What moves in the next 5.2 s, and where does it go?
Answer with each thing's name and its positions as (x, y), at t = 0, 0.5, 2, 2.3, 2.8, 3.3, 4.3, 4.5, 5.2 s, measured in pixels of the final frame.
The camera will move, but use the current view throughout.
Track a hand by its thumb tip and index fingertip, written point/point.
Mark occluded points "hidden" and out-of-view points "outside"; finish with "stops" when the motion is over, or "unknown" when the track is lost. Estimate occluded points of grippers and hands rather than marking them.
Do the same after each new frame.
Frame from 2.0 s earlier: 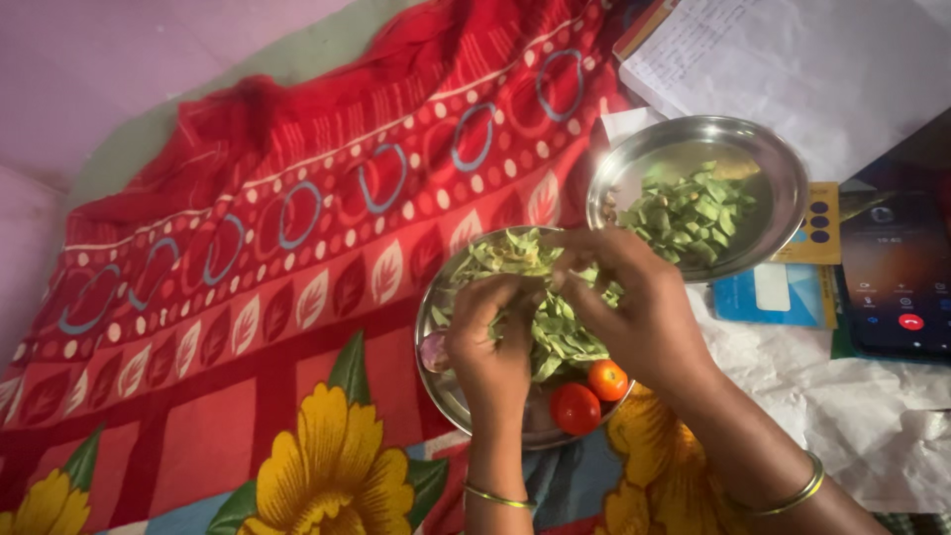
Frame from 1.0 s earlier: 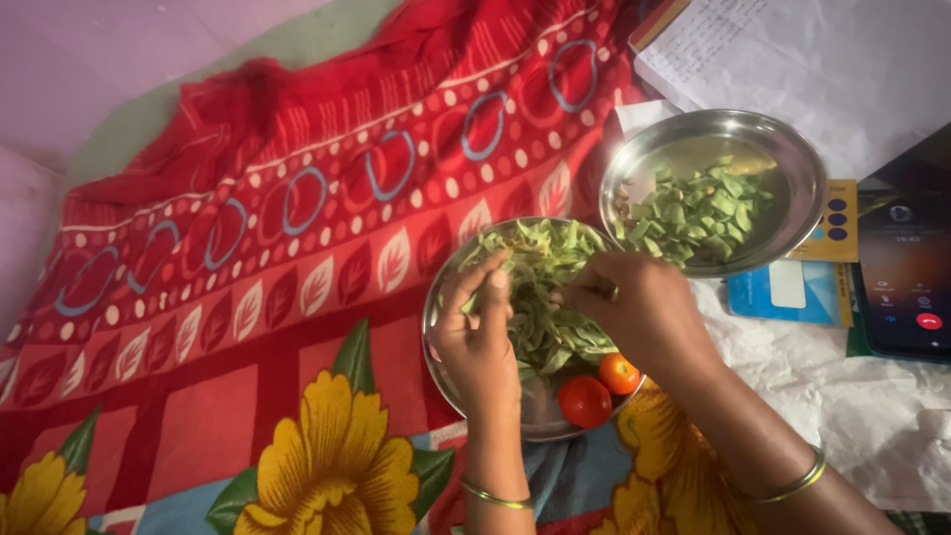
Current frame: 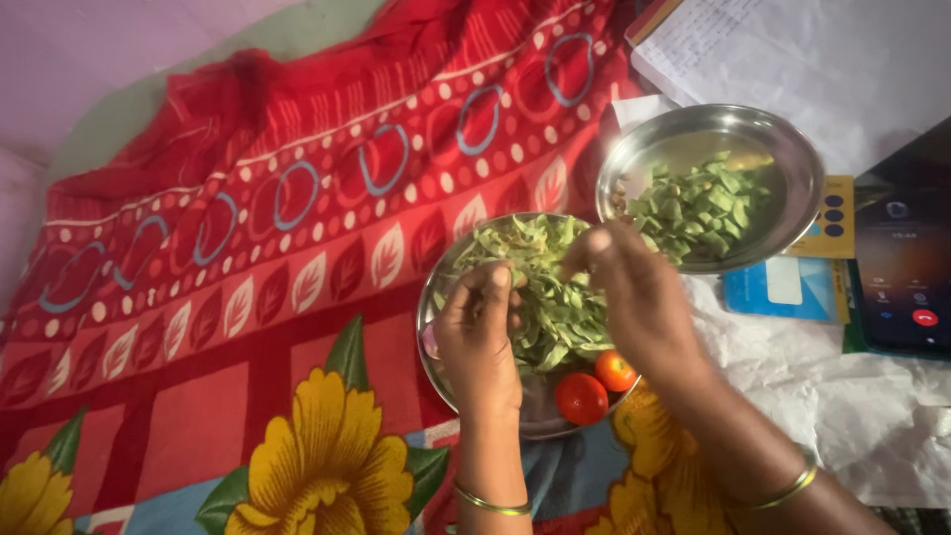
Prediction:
green bean pod: (516, 278) (551, 276) hidden hidden hidden hidden hidden hidden hidden
green bean pod: hidden hidden hidden hidden hidden (476, 317) (539, 279) (541, 276) (563, 277)
left hand: (500, 276)/(506, 270) (534, 291)/(543, 258) (499, 272)/(491, 253) (435, 286)/(436, 269) (435, 285)/(437, 269) (486, 325)/(465, 309) (525, 285)/(524, 273) (532, 284)/(526, 276) (551, 286)/(560, 282)
right hand: (598, 249)/(576, 265) (564, 301)/(557, 269) (684, 204)/(668, 215) (758, 154)/(764, 141) (523, 381)/(486, 354) (566, 273)/(561, 258) (560, 271)/(549, 272) (559, 275)/(550, 274) (580, 265)/(563, 278)

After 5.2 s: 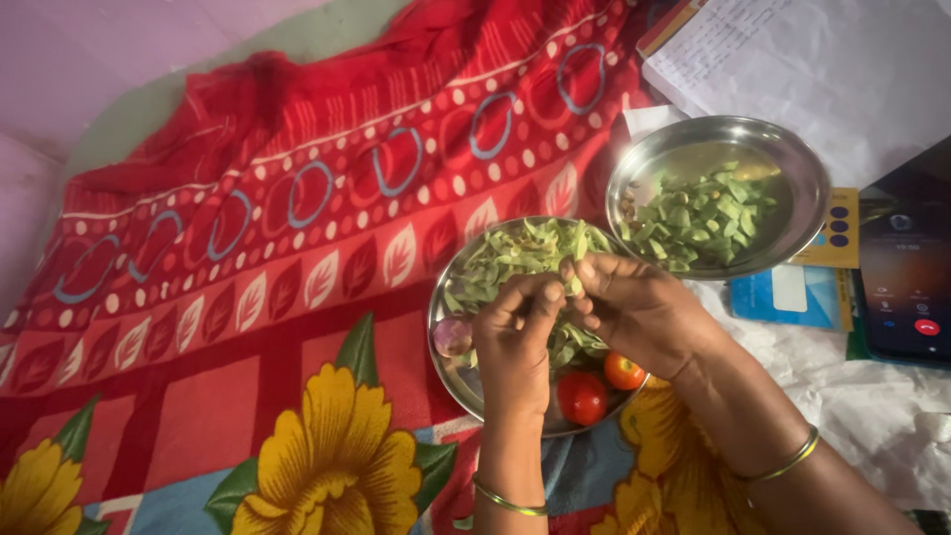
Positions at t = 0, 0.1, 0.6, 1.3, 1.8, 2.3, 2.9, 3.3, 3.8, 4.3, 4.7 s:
green bean pod: (569, 278) (568, 267) (549, 283) (484, 267) (537, 287) (545, 269) (533, 274) (529, 278) (537, 282) stops
left hand: (557, 286)/(566, 282) (556, 280)/(564, 280) (539, 284)/(548, 282) (464, 282)/(469, 278) (522, 286)/(520, 295) (537, 282)/(533, 276) (513, 279)/(521, 278) (533, 288)/(536, 289) (537, 292)/(540, 277) (540, 293)/(536, 278) (542, 294)/(533, 280)
right hand: (585, 266)/(569, 279) (584, 265)/(570, 274) (565, 279)/(561, 283) (581, 275)/(566, 263) (568, 274)/(557, 267) (555, 267)/(565, 263) (584, 260)/(563, 259) (563, 276)/(556, 270) (578, 262)/(564, 265) (567, 288)/(563, 263) (564, 291)/(558, 272)

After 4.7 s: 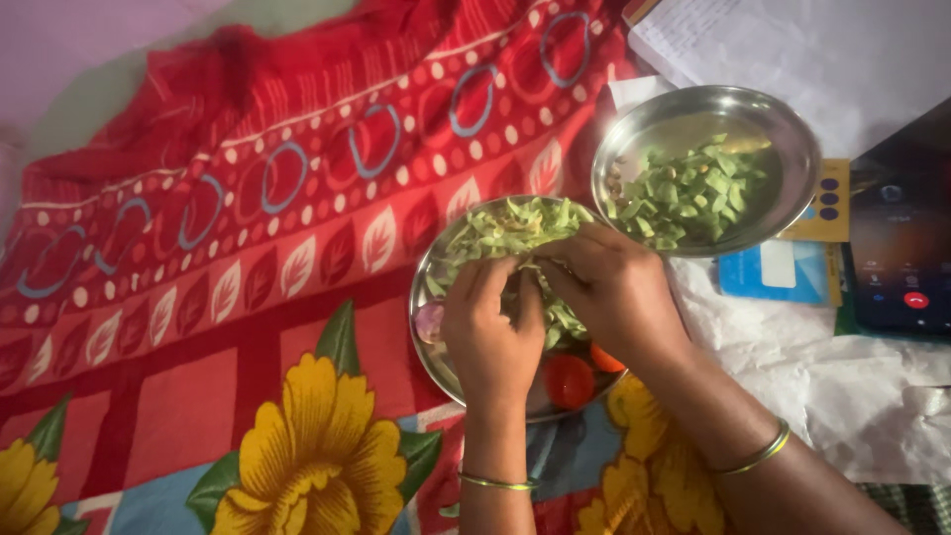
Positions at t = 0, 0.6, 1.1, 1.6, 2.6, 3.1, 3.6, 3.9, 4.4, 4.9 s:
green bean pod: (528, 263) (530, 286) (517, 270) (516, 273) hidden hidden hidden hidden hidden hidden
pale green bean pod: hidden hidden hidden hidden hidden hidden hidden (467, 297) (499, 269) (510, 271)
left hand: (526, 273)/(517, 259) (506, 286)/(519, 271) (498, 270)/(519, 263) (493, 277)/(510, 268) (427, 278)/(423, 247) (465, 284)/(459, 273) (498, 327)/(479, 289) (462, 306)/(458, 290) (509, 268)/(495, 260) (526, 269)/(515, 261)
right hand: (548, 270)/(542, 250) (559, 281)/(549, 286) (576, 231)/(574, 235) (567, 255)/(551, 256) (521, 354)/(494, 324) (535, 309)/(524, 296) (532, 286)/(536, 267) (553, 248)/(556, 235) (539, 258)/(528, 248) (540, 256)/(534, 257)

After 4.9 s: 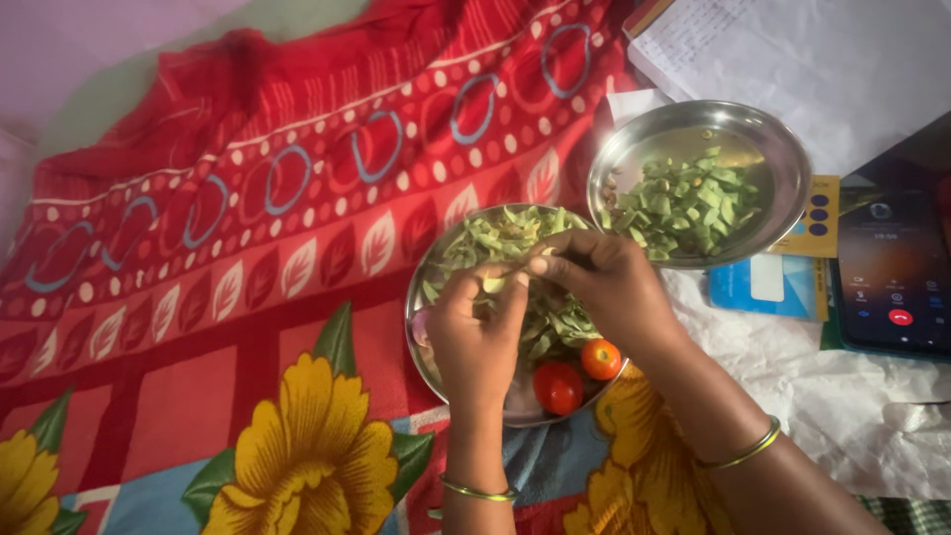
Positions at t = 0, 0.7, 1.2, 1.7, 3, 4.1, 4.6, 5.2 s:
pale green bean pod: (507, 278) (547, 283) (551, 294) (548, 291) (536, 275) (498, 263) (523, 264) (537, 278)
left hand: (522, 276)/(512, 268) (537, 284)/(539, 274) (538, 295)/(543, 290) (533, 292)/(536, 282) (512, 278)/(520, 267) (476, 273)/(474, 265) (504, 276)/(504, 274) (520, 280)/(517, 284)
right hand: (536, 263)/(531, 264) (559, 259)/(545, 274) (560, 265)/(546, 285) (554, 265)/(542, 287) (566, 256)/(549, 262) (587, 251)/(573, 256) (569, 266)/(553, 245) (564, 267)/(560, 262)

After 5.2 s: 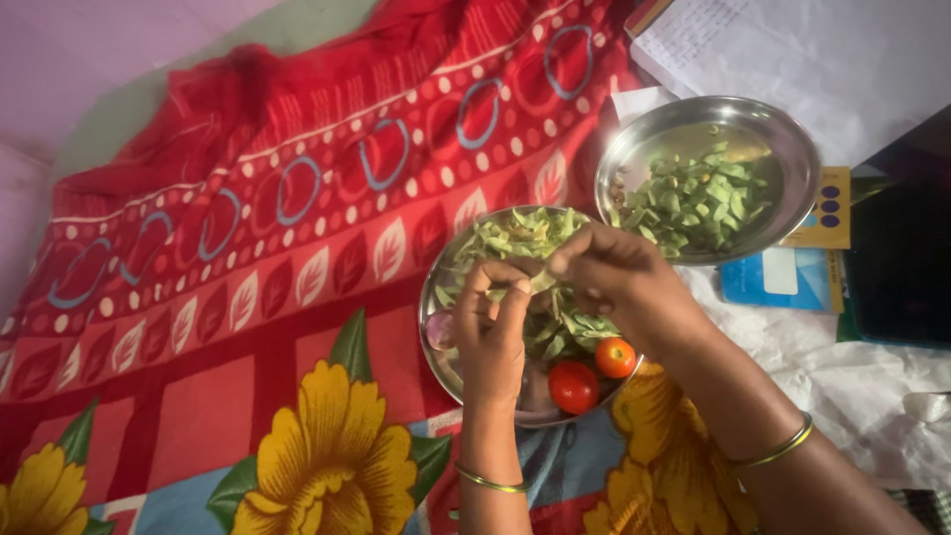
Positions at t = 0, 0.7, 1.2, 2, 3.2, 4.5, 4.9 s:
pale green bean pod: (541, 279) (555, 246) (512, 270) (549, 290) (496, 260) hidden hidden
left hand: (524, 282)/(521, 286) (551, 279)/(546, 271) (542, 274)/(511, 256) (529, 285)/(532, 285) (473, 269)/(473, 254) (478, 274)/(472, 253) (531, 276)/(525, 243)
right hand: (567, 268)/(563, 263) (570, 249)/(561, 251) (551, 272)/(544, 268) (564, 266)/(552, 273) (736, 173)/(713, 169) (540, 323)/(529, 309) (568, 271)/(558, 262)

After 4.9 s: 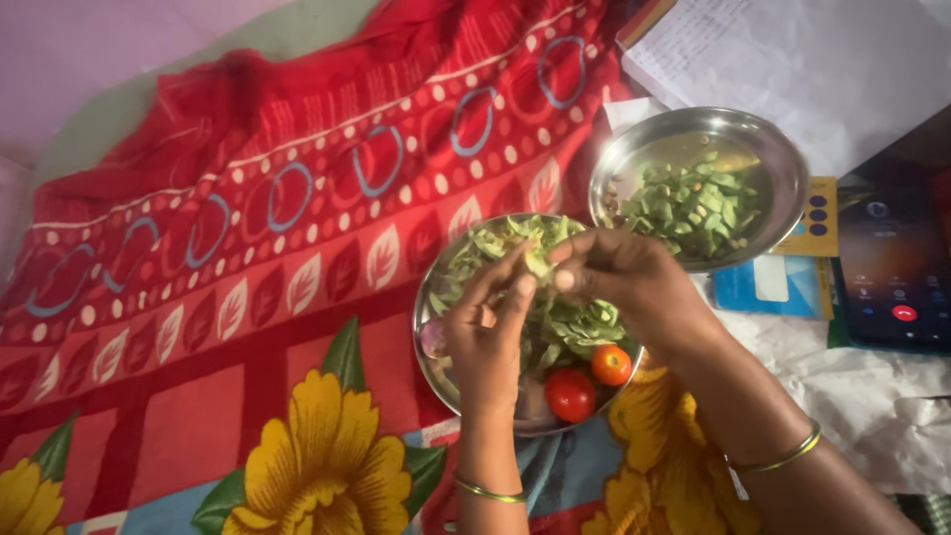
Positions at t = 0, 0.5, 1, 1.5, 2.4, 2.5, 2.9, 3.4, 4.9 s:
green bean pod: (536, 266) (533, 275) (559, 244) (561, 246) (551, 250) (551, 250) (552, 250) (538, 267) (566, 276)
left hand: (528, 279)/(521, 246) (506, 278)/(505, 265) (539, 278)/(534, 262) (536, 278)/(543, 278) (540, 281)/(545, 280) (543, 282)/(543, 274) (532, 276)/(528, 261) (520, 279)/(511, 270) (554, 278)/(554, 271)
right hand: (563, 274)/(553, 266) (562, 275)/(550, 262) (558, 269)/(553, 261) (568, 266)/(558, 271) (568, 257)/(554, 261) (569, 252)/(556, 253) (569, 256)/(559, 251) (558, 272)/(547, 267) (570, 275)/(563, 270)

